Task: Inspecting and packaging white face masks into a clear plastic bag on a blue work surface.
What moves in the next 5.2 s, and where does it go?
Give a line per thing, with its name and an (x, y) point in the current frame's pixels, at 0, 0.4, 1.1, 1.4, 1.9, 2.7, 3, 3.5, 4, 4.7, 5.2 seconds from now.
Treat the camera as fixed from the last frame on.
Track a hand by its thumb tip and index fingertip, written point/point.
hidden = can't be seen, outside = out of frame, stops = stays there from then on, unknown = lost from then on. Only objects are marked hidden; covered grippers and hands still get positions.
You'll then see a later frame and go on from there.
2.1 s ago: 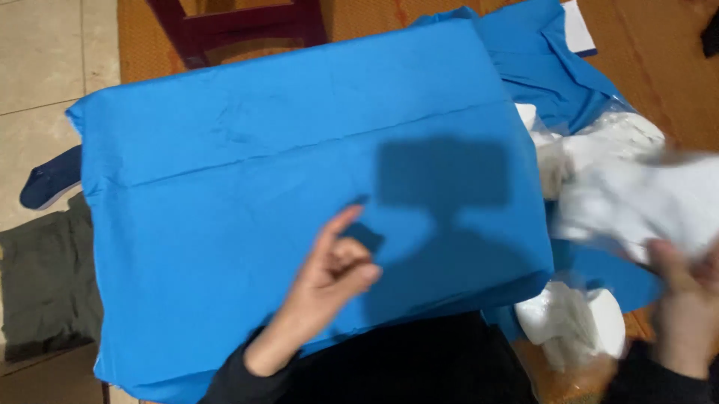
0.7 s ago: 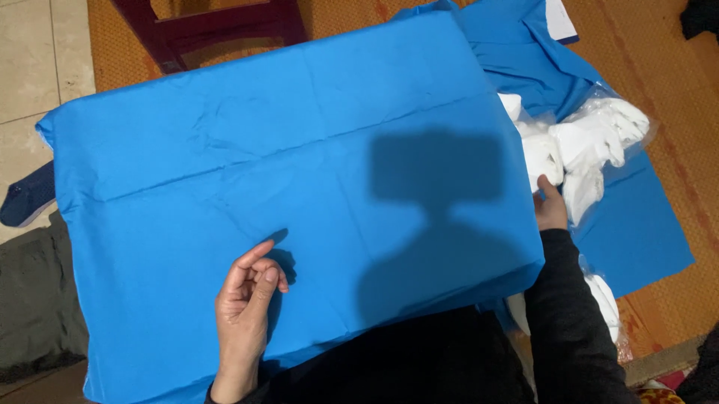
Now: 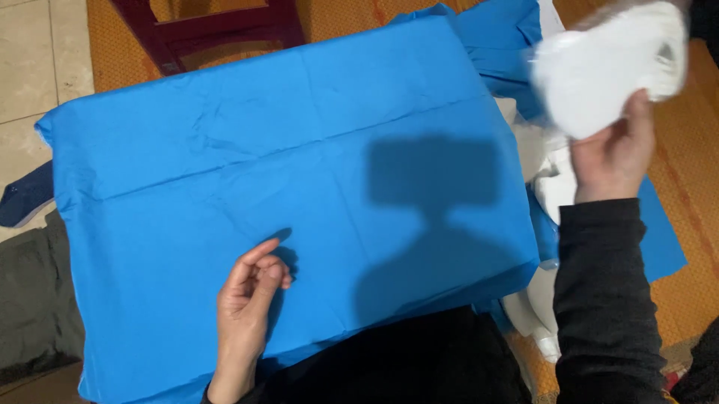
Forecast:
clear plastic bag: (612, 65) (376, 88) (247, 165) (298, 236) (280, 156) (178, 103) (158, 167) (130, 157) stops
stack of white face masks: (609, 70) (377, 104) (250, 169) (291, 231) (292, 153) (291, 172) (393, 113) (417, 101) (414, 101) stops
white face mask: hidden hidden hidden hidden hidden hidden hidden hidden hidden (434, 89) (375, 115)
left hand: (277, 267)/(277, 241) (314, 231)/(292, 190) (216, 197)/(210, 165) (272, 181)/(290, 138) (247, 176)/(230, 135) (101, 98)/(111, 86) (115, 122)/(119, 120) (208, 128)/(183, 102) (281, 165)/(290, 153) (292, 173)/(298, 159) (297, 173)/(284, 137)
right hand: (634, 96)/(635, 61) (428, 123)/(427, 67) (372, 129)/(351, 128) (313, 219)/(286, 176) (323, 180)/(326, 143) (332, 181)/(336, 143) (432, 107)/(431, 73) (454, 93)/(467, 64) (455, 98)/(468, 76) (457, 100)/(476, 62) (414, 112)/(414, 129)

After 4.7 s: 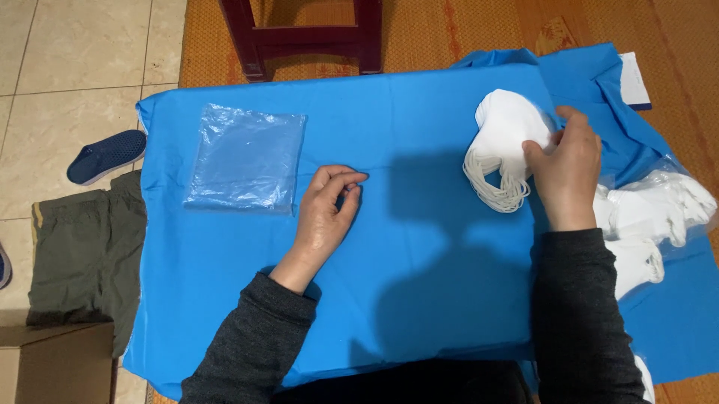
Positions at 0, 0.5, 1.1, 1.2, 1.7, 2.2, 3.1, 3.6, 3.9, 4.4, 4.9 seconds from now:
white face mask: (509, 131) (455, 151) (397, 163) (396, 162) (391, 167) stops
white face mask: hidden hidden hidden hidden hidden hidden hidden (510, 135) (509, 133) (512, 135) (454, 155)
left hand: (357, 189)/(365, 177) (366, 192)/(359, 156) (345, 187)/(347, 162) (340, 183)/(346, 163) (341, 188)/(348, 175) (338, 192)/(344, 175) (338, 181)/(339, 165) (338, 181)/(343, 166) (340, 183)/(344, 167) (342, 184)/(345, 168) (365, 200)/(350, 148)
right hand: (530, 146)/(558, 112) (494, 155)/(490, 171) (433, 172)/(437, 141) (433, 172)/(435, 140) (422, 177)/(415, 159) (420, 184)/(417, 165) (530, 151)/(553, 126) (530, 151)/(550, 129) (531, 150)/(546, 139) (539, 146)/(558, 119) (497, 160)/(498, 156)

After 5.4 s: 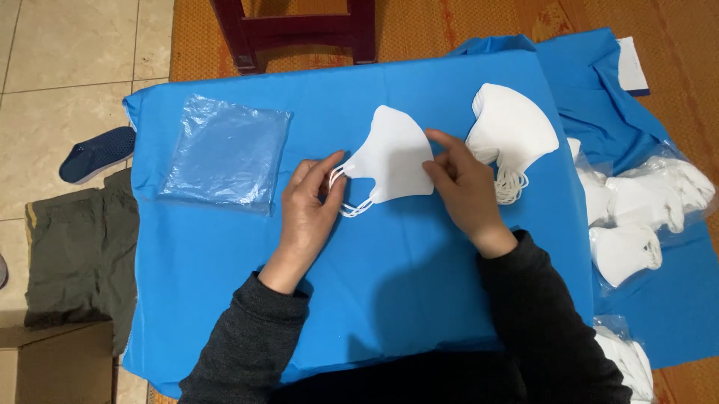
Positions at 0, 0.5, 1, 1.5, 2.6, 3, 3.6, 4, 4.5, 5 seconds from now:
white face mask: hidden hidden hidden hidden (503, 125) (505, 126) (468, 132) (402, 143) (388, 163) (386, 163)
left hand: (341, 180)/(341, 154) (339, 184)/(340, 164) (346, 184)/(340, 164) (340, 177)/(338, 157) (339, 180)/(340, 160) (340, 181)/(340, 161) (356, 185)/(347, 153) (357, 191)/(346, 149) (336, 185)/(340, 164) (341, 187)/(340, 162)
right hand: (432, 164)/(430, 134) (425, 164)/(414, 144) (441, 158)/(433, 139) (522, 143)/(546, 119) (521, 143)/(542, 117) (520, 136)/(543, 121) (515, 135)/(520, 136) (442, 159)/(449, 140) (424, 168)/(416, 147) (421, 174)/(414, 162)

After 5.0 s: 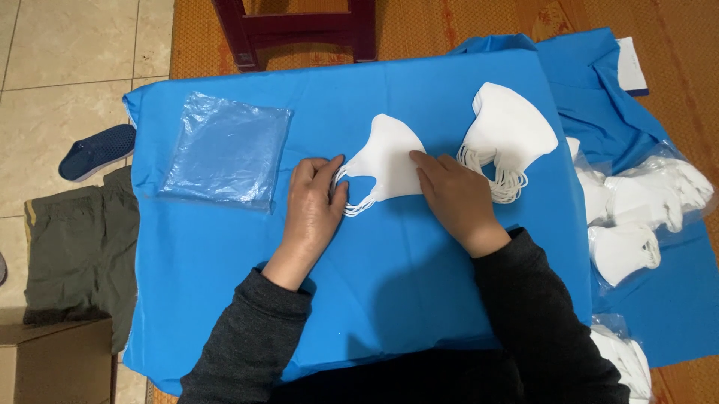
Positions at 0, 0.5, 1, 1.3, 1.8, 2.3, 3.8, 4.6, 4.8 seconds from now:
white face mask: hidden hidden hidden (505, 125) (504, 125) (505, 118) (389, 159) stops
right hand: (422, 171)/(415, 158) (534, 137)/(551, 114) (526, 142)/(542, 125) (524, 142)/(546, 118) (525, 141)/(539, 128) (532, 141)/(535, 115) (424, 169)/(415, 152) (532, 136)/(549, 113) (525, 141)/(545, 121)

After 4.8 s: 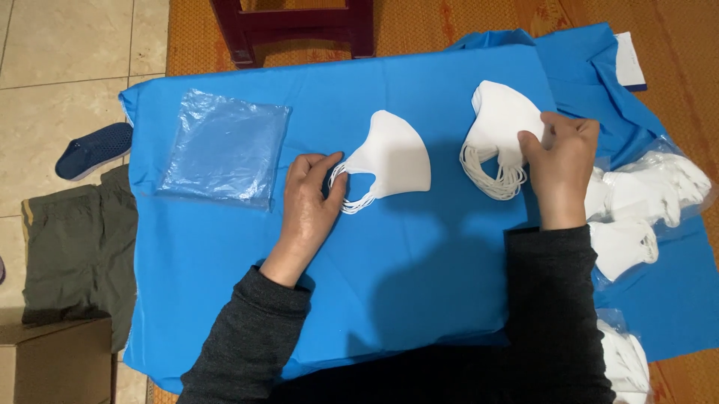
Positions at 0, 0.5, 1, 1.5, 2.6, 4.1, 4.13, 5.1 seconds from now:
white face mask: hidden (501, 120) (506, 120) (482, 126) (387, 154) stops
left hand: (343, 174)/(338, 151) (342, 175)/(339, 152) (344, 177)/(340, 154) (364, 189)/(350, 143) (340, 175)/(344, 150) (346, 177)/(338, 150) stops
right hand: (524, 136)/(544, 116) (527, 135)/(537, 128) (534, 134)/(534, 100) (518, 143)/(523, 116) (427, 165)/(416, 148) (526, 139)/(542, 123) (526, 139)/(541, 123) (524, 139)/(547, 110)

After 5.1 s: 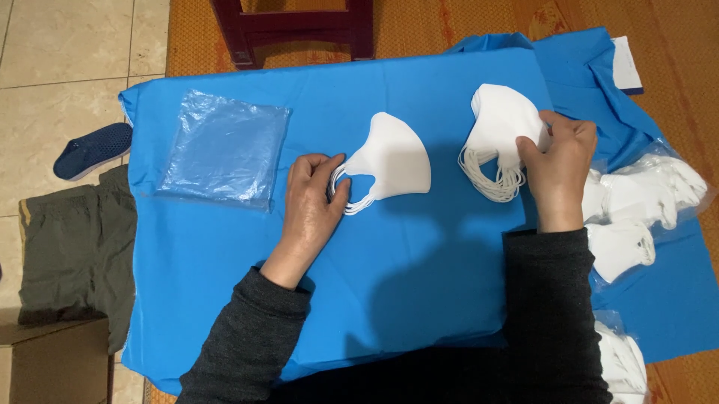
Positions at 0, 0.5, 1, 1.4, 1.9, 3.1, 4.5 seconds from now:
white face mask: (503, 126) (504, 125) (435, 155) (393, 147) (387, 157) stops
left hand: (345, 180)/(340, 154) (346, 180)/(340, 154) (381, 206)/(350, 134) (339, 176)/(337, 144) (339, 181)/(340, 158) stops
right hand: (523, 141)/(545, 112) (544, 130)/(548, 128) (482, 148)/(491, 141) (433, 162)/(433, 133) (424, 168)/(414, 151) (527, 141)/(547, 118) (546, 127)/(546, 119)

